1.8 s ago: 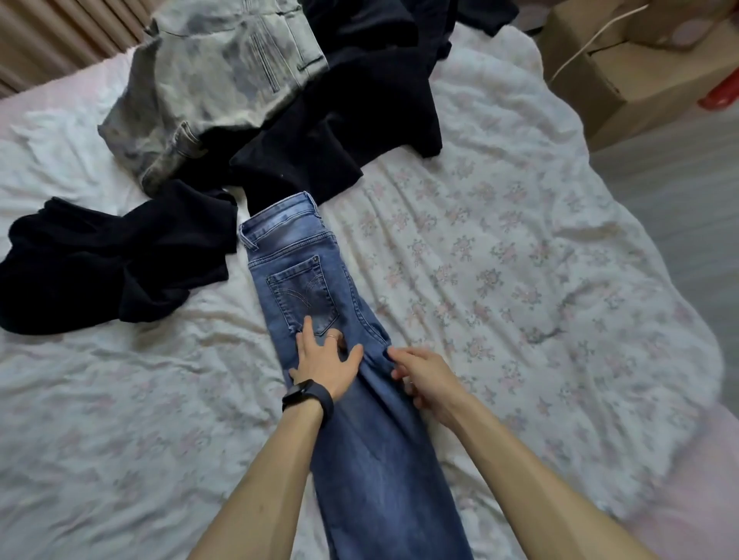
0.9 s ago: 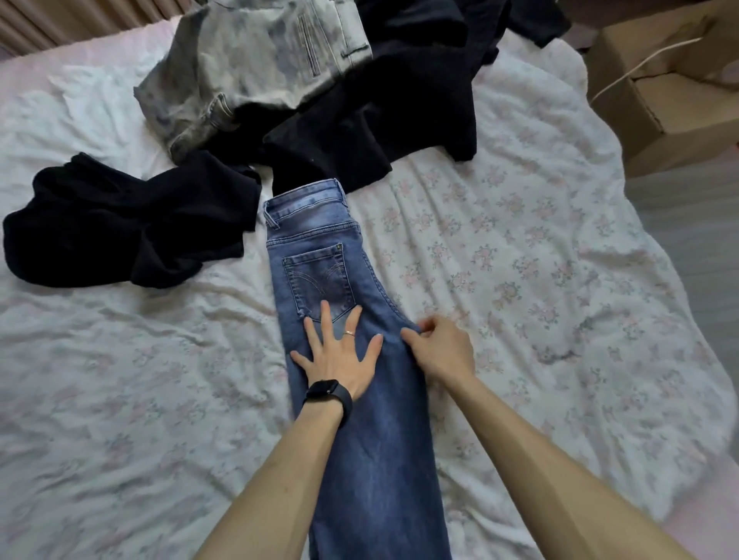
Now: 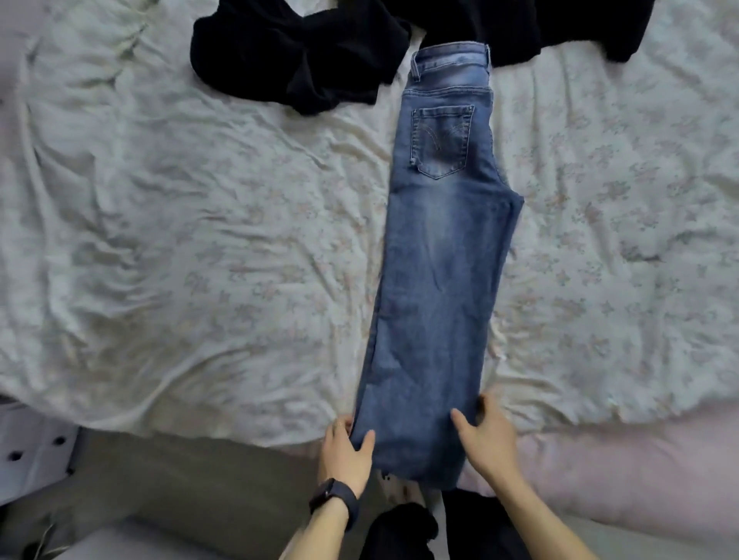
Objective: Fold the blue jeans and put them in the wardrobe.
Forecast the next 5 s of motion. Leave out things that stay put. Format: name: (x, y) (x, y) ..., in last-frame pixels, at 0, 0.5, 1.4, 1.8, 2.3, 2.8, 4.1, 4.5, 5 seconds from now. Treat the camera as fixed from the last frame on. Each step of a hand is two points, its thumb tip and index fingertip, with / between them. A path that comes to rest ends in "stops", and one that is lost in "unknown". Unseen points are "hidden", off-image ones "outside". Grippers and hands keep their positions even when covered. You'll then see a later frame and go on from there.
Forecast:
blue jeans: (433, 306) (422, 328) (420, 340) (417, 413) (420, 478) (443, 508) (440, 334) (445, 246) (443, 226)
left hand: (371, 429)/(358, 425) (351, 438)/(347, 452) (359, 516)/(350, 505) outside outside outside (383, 252)/(369, 259) (391, 151)/(380, 155) (396, 110)/(386, 121)
right hand: (453, 413)/(466, 408) (453, 460)/(455, 464) (438, 533)/(442, 506) outside outside outside (557, 262)/(549, 270) (513, 143)/(520, 145) (502, 103)/(502, 109)

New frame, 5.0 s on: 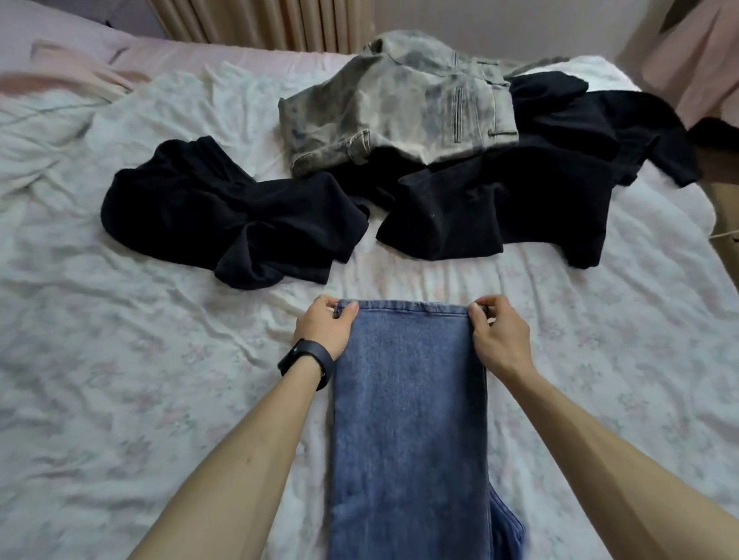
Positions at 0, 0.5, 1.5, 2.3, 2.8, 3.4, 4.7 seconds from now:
blue jeans: (410, 439) (407, 462) (409, 481) (410, 472) (410, 469) outside outside
left hand: (355, 298)/(342, 309) (396, 402)/(401, 359) outside/(390, 540) outside outside outside (316, 544)/(322, 547)
right hand: (475, 303)/(474, 306) (417, 408)/(418, 367) outside outside outside outside (476, 553)/(483, 552)

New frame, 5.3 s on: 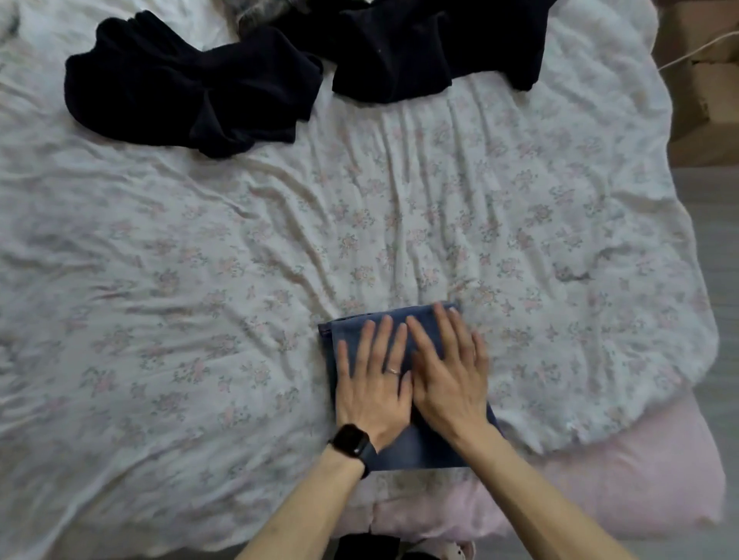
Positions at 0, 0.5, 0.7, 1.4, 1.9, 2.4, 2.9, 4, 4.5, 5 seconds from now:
blue jeans: (410, 390) (399, 382) (402, 381) (406, 380) (396, 349) (397, 345) (393, 347) (400, 336) (369, 119) hidden
left hand: (404, 368)/(393, 324) (393, 371)/(389, 327) (398, 352)/(386, 317) (384, 343)/(366, 335) (374, 351)/(336, 311) (386, 341)/(376, 301) (332, 352)/(323, 345) (334, 340)/(314, 302) (153, 70)/outside unknown
right hand: (417, 355)/(422, 315) (406, 353)/(415, 315) (436, 402)/(474, 368) (477, 401)/(492, 403) (427, 325)/(445, 288) (409, 334)/(414, 295) (445, 341)/(465, 316) (461, 343)/(478, 330) (560, 42)/outside unknown

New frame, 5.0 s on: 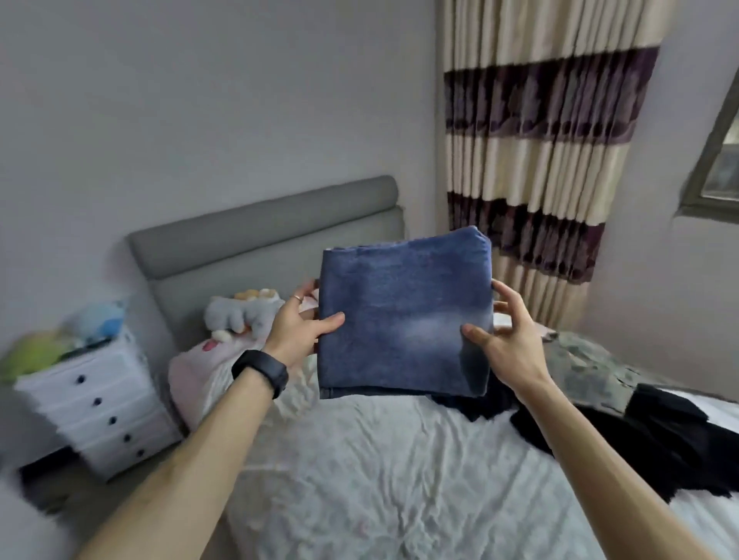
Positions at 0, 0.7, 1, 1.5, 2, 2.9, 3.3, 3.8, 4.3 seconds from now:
blue jeans: (404, 315) outside hidden hidden hidden hidden hidden hidden hidden
left hand: (344, 320)/(325, 286) outside unknown
right hand: (462, 327)/(489, 279) outside unknown

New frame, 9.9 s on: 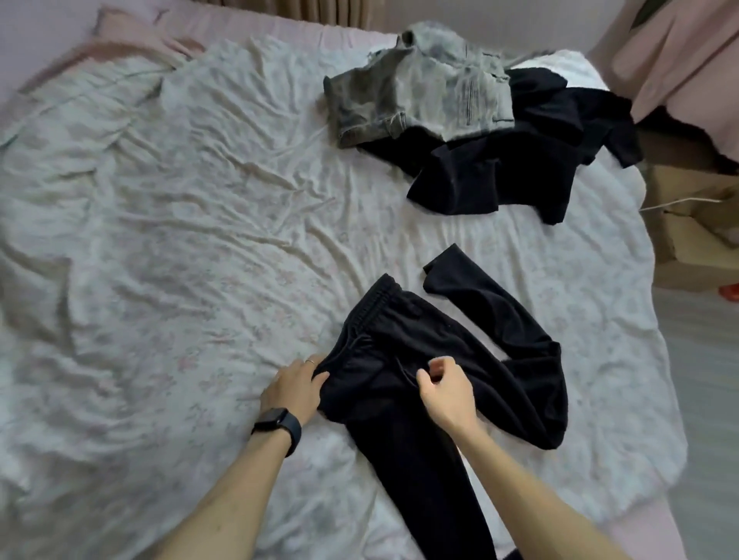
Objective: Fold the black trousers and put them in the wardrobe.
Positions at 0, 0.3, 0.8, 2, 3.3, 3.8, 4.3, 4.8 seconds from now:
black drawstring trousers: (410, 387) (387, 383) (449, 444) hidden hidden (547, 442) (468, 329) (466, 355)
left hand: (324, 365)/(321, 355) (301, 372)/(300, 364) (356, 418)/(345, 401) unknown
right hand: (421, 370)/(429, 365) (376, 304)/(398, 272) (527, 348)/(538, 346) unknown

